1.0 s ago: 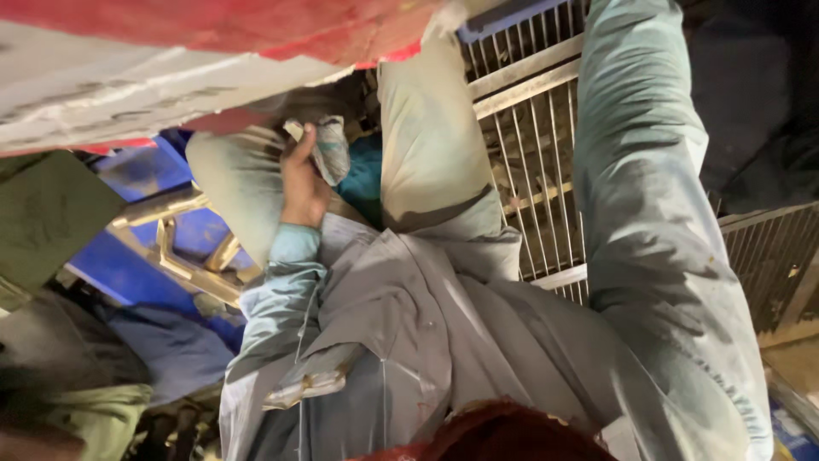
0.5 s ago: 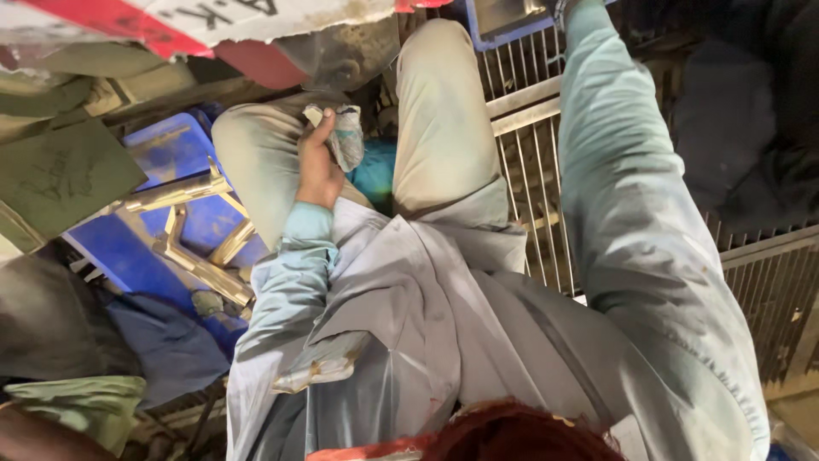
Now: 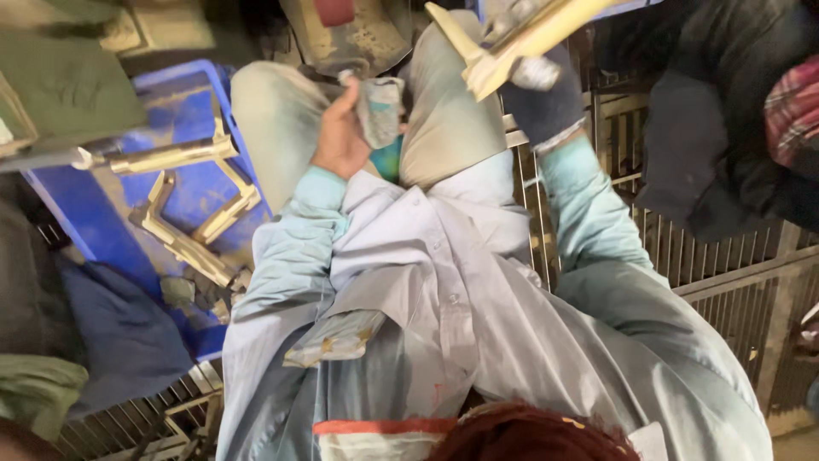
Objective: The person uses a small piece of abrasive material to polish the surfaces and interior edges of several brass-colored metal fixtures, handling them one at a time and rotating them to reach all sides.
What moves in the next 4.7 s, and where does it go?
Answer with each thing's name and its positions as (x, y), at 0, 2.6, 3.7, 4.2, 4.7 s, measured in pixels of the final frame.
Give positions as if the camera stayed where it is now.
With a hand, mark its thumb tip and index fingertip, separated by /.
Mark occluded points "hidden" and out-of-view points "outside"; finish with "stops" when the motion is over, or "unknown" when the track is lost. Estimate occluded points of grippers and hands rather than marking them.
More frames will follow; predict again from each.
folded grey abrasive pad: (379, 109) (332, 82) (342, 82) (330, 82) (320, 117)
angled brass faucet fixture: hidden hidden hidden (360, 79) (352, 106)
left hand: (351, 79)/(385, 79) (326, 48)/(327, 51) (329, 46)/(330, 48) (326, 65)/(327, 62) (317, 103)/(318, 99)

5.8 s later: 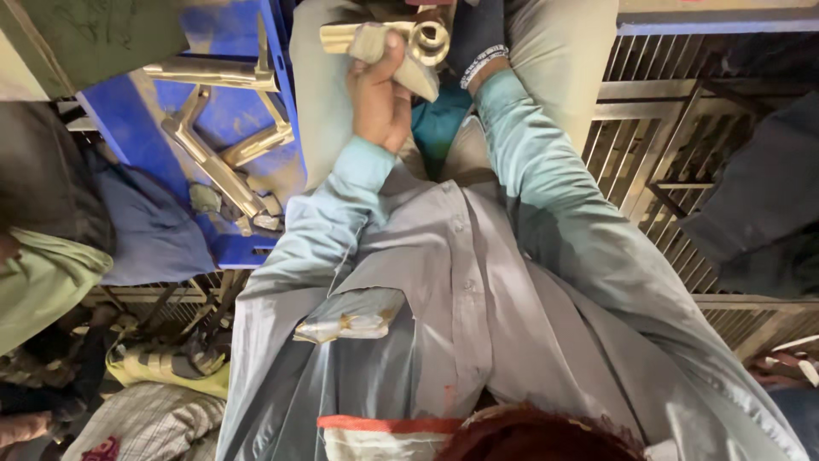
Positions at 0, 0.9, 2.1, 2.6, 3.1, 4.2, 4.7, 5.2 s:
folded grey abrasive pad: (399, 61) (385, 82) (263, 154) (298, 91) (359, 70) (355, 59) (360, 54) (324, 69)
angled brass faucet fixture: (409, 35) hidden (358, 122) (374, 79) (398, 47) (393, 39) (400, 36) (394, 72)
left hand: (391, 42)/(382, 29) (368, 63)/(374, 54) (281, 173)/(286, 119) (317, 94)/(317, 74) (362, 37)/(356, 33) (361, 22)/(342, 15) (373, 16)/(350, 9) (350, 80)/(343, 56)

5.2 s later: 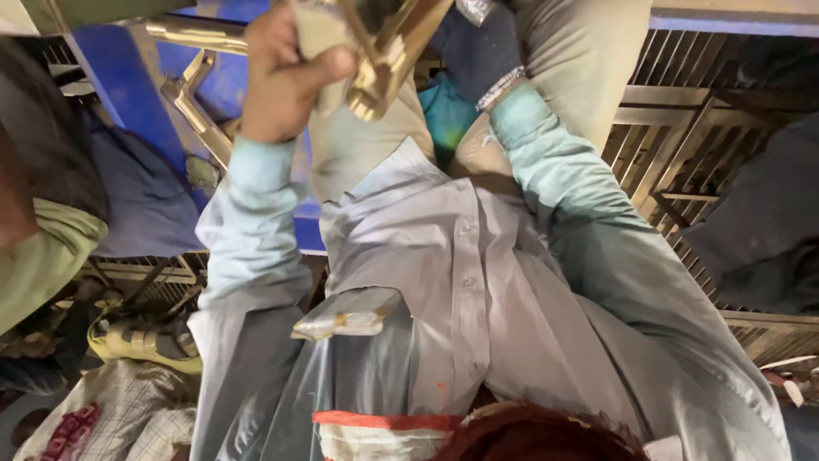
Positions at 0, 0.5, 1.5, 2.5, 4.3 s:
folded grey abrasive pad: (322, 41) (347, 33) (319, 27) (341, 15) hidden
angled brass faucet fixture: (394, 54) (395, 19) (387, 43) (396, 17) (418, 96)
left hand: (349, 53)/(342, 27) (353, 9)/outside (343, 54)/(337, 15) (363, 6)/(342, 13) unknown
right hand: (447, 25)/(454, 25) (439, 7)/(450, 12) (443, 27)/(451, 24) (441, 17)/(451, 4) (438, 108)/(449, 84)

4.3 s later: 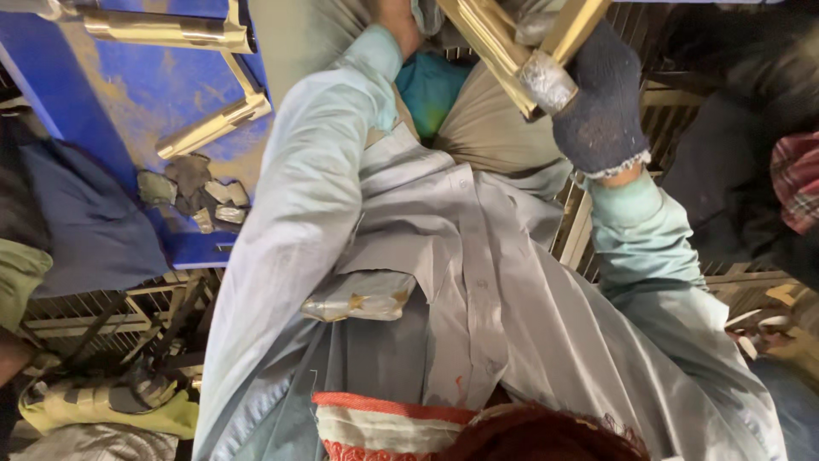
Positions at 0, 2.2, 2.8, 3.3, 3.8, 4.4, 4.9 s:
folded grey abrasive pad: hidden hidden hidden (435, 8) outside outside (413, 6)
angled brass faucet fixture: (499, 49) (461, 12) (462, 20) (506, 54) (441, 3) (428, 25) (477, 53)
right hand: (524, 58)/(529, 38) (523, 7)/outside (534, 32)/outside (579, 41)/(582, 26) (500, 22)/outside (468, 41)/outside (561, 51)/(548, 38)

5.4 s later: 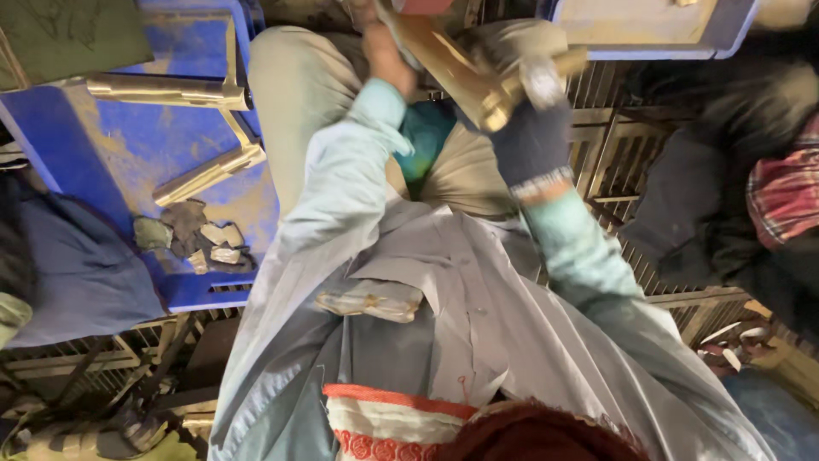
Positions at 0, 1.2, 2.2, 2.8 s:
folded grey abrasive pad: (402, 44) (358, 25) (403, 46) (400, 87)
angled brass faucet fixture: (458, 72) (421, 57) (443, 64) (497, 128)
left hand: (367, 9)/outside (340, 18)/(367, 5) (383, 25)/(396, 19) (358, 41)/(392, 40)
right hand: (487, 96)/(503, 82) (423, 94)/(441, 64) (443, 116)/(458, 87) (542, 180)/(560, 127)

